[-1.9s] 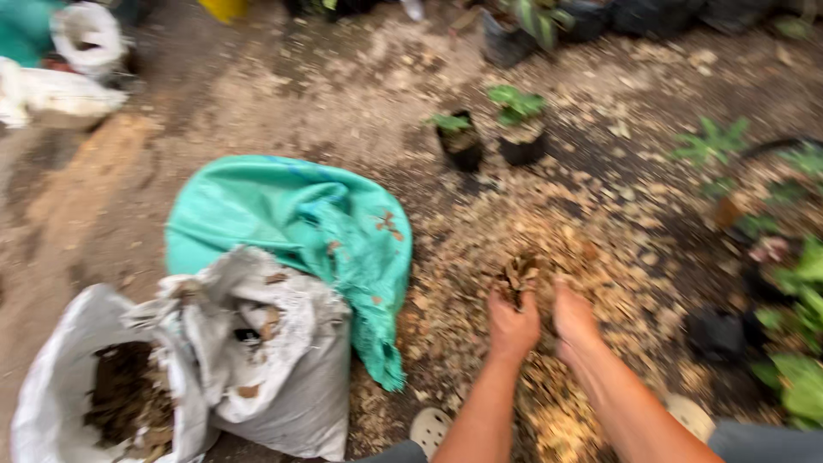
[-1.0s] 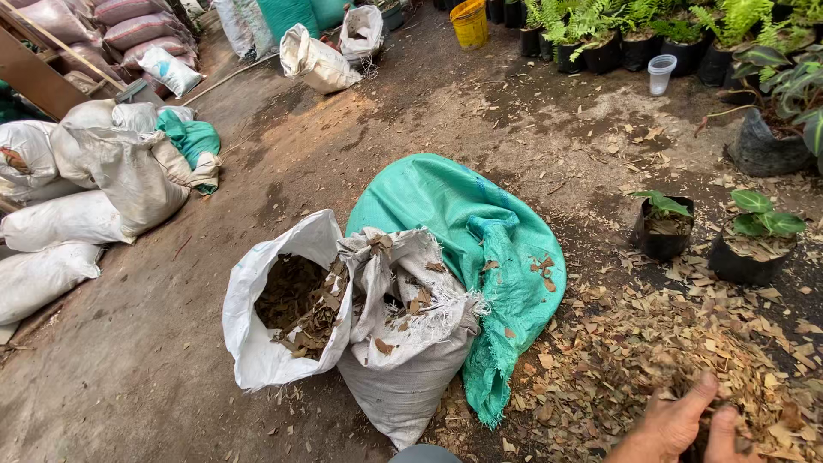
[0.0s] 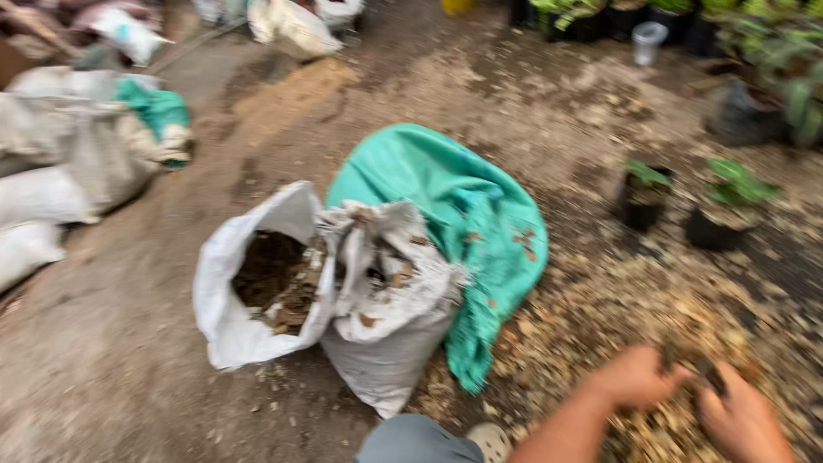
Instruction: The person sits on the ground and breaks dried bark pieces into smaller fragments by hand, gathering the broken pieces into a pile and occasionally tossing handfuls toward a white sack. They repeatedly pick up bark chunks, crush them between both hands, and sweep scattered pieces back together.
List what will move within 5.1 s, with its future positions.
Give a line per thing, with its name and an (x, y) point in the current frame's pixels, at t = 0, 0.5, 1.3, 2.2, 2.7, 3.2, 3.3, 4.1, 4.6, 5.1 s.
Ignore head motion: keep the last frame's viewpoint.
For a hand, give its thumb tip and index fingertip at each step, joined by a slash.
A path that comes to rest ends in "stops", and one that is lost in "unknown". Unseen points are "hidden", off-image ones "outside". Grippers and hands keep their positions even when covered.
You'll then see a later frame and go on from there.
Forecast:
dried brown bark pieces: (688, 367) (669, 369) (666, 372) (639, 388) (635, 389) (645, 379) (640, 373) (647, 364) (643, 382) (655, 383)
left hand: (695, 375)/(661, 391) (690, 401)/(673, 383) (663, 403)/(655, 400) (582, 359)/(574, 350) (603, 377)/(576, 374) (633, 383)/(600, 374) (639, 382)/(597, 370) (626, 389)/(612, 372) (623, 371)/(633, 370) (622, 380)/(628, 375)
right hand: (704, 387)/(701, 369) (687, 371)/(669, 381) (686, 369)/(681, 369) (722, 417)/(709, 416) (651, 424)/(653, 437) (652, 392)/(631, 398) (662, 387)/(629, 387) (681, 373)/(676, 398) (722, 352)/(718, 392) (724, 391)/(692, 392)

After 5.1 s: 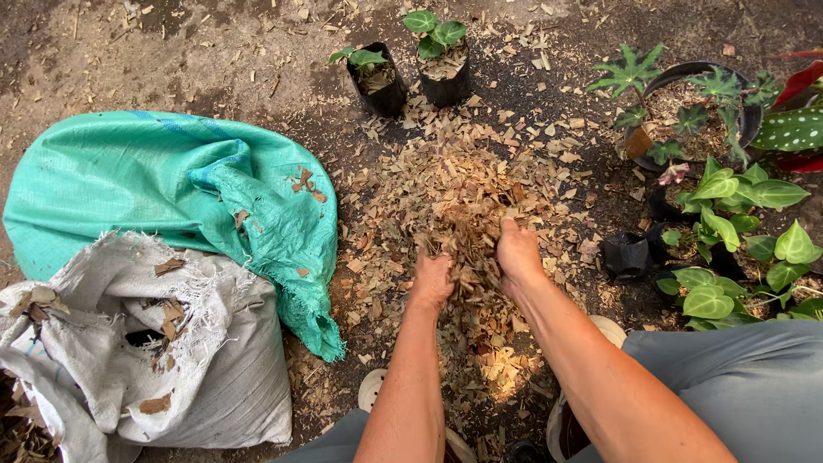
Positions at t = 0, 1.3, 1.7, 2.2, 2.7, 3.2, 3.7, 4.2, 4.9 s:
dried brown bark pieces: (468, 242) (459, 239) (468, 220) (467, 219) (457, 229) (473, 244) (470, 258) (457, 234) (446, 199)
left hand: (448, 255)/(451, 247) (450, 233)/(447, 223) (463, 238)/(435, 241) (449, 213)/(443, 211) (427, 216)/(433, 209) (455, 235)/(457, 259) (423, 256)/(410, 257) (394, 232)/(385, 234) (428, 192)/(426, 186)
right hand: (508, 218)/(491, 234) (479, 228)/(471, 250) (481, 205)/(509, 197) (460, 223)/(464, 229) (453, 229)/(461, 244) (477, 258)/(500, 260) (517, 247)/(517, 255) (523, 186)/(544, 183) (454, 182)/(466, 178)

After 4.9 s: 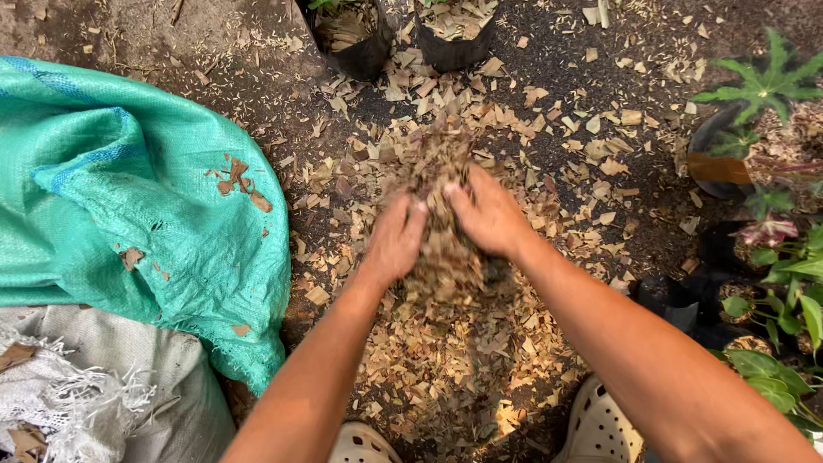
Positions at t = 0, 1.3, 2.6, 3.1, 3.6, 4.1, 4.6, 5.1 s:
dried brown bark pieces: (440, 206) (439, 240) (427, 226) (436, 249) (459, 267) (462, 274) (456, 277) (452, 262)
left hand: (417, 201)/(412, 181) (401, 228)/(417, 226) (438, 239)/(413, 217) (435, 257)/(414, 234) (455, 268)/(438, 242) (452, 283)/(456, 273) (410, 253)/(382, 220) (413, 234)/(408, 219)
right hand: (453, 188)/(466, 172) (475, 226)/(475, 204) (473, 254)/(466, 220) (466, 260)/(463, 227) (473, 276)/(485, 231) (474, 268)/(471, 294) (491, 263)/(472, 276) (462, 265)/(460, 260)

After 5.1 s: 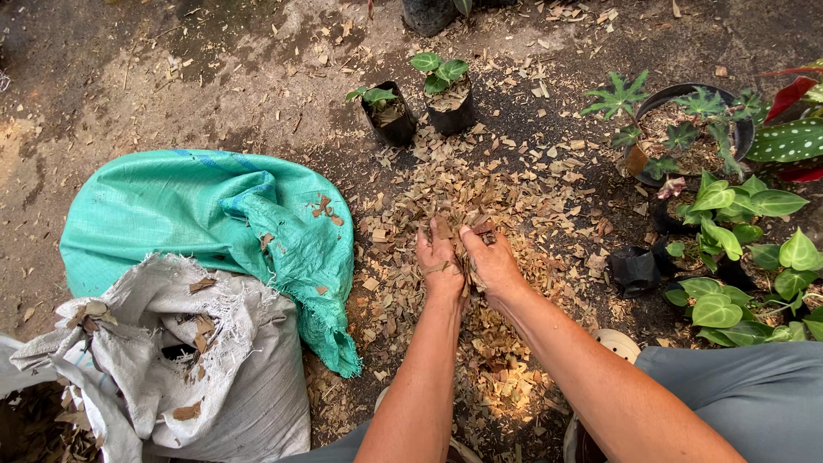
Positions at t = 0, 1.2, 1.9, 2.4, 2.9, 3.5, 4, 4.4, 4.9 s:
dried brown bark pieces: (460, 239) (467, 244) (462, 245) (473, 235) (459, 233) (468, 266) (467, 258) (447, 215) (437, 215)
left hand: (432, 219)/(431, 219) (458, 235)/(464, 235) (461, 240)/(464, 233) (480, 240)/(477, 243) (454, 231)/(452, 231) (434, 243)/(442, 248) (390, 253)/(367, 255) (423, 223)/(404, 218) (447, 222)/(426, 216)
right hand: (463, 230)/(466, 239) (485, 233)/(479, 251) (480, 235)/(462, 249) (508, 218)/(461, 238) (470, 231)/(480, 246) (499, 250)/(498, 251) (541, 225)/(574, 221) (455, 198)/(473, 177) (450, 213)/(451, 212)

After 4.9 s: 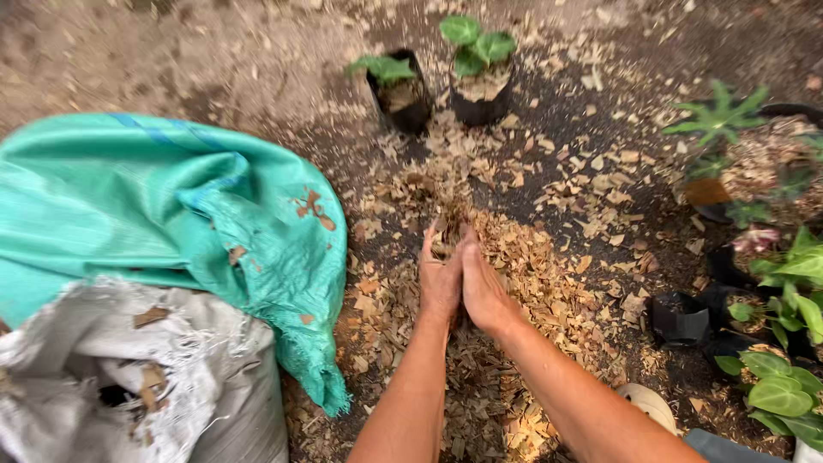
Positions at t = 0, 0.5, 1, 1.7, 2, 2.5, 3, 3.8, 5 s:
dried brown bark pieces: (451, 231) (465, 274) (481, 294) (482, 287) (481, 282) (487, 295) (482, 307) (502, 285) (479, 277)
left hand: (464, 242)/(436, 225) (446, 273)/(424, 267) (482, 282)/(458, 277) (481, 276)/(463, 266) (470, 276)/(451, 264) (466, 279)/(475, 284) (436, 271)/(459, 282) (500, 299)/(499, 285) (476, 280)/(478, 283)
right hand: (473, 240)/(468, 227) (514, 259)/(508, 237) (496, 286)/(502, 307) (520, 262)/(497, 267) (487, 279)/(500, 309) (510, 274)/(491, 286) (518, 278)/(491, 276) (502, 272)/(487, 278) (502, 276)/(504, 285)

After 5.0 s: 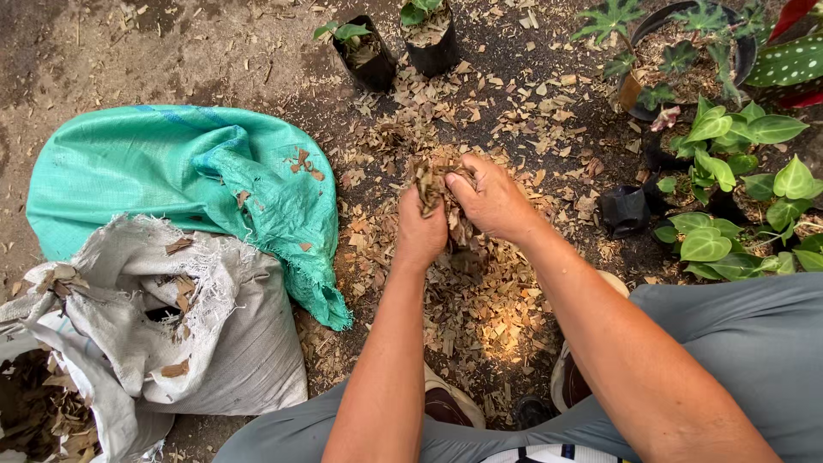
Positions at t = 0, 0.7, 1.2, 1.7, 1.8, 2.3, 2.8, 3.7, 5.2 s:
dried brown bark pieces: (440, 186) (464, 218) (460, 226) (447, 230) (446, 228) (432, 218) (440, 252) (417, 190) (450, 203)
left hand: (440, 192)/(444, 198) (434, 197)/(423, 183) (392, 227)/(378, 222) (431, 299)/(405, 266) (429, 306)/(408, 271) (433, 309)/(407, 272) (421, 280)/(404, 278) (402, 201)/(421, 189) (444, 182)/(444, 193)
right hand: (454, 175)/(459, 187) (502, 177)/(514, 173) (519, 209)/(532, 204) (453, 156)/(463, 128) (440, 139)/(446, 111) (403, 130)/(408, 104) (439, 207)/(430, 198) (431, 160)/(426, 171) (458, 188)/(450, 205)

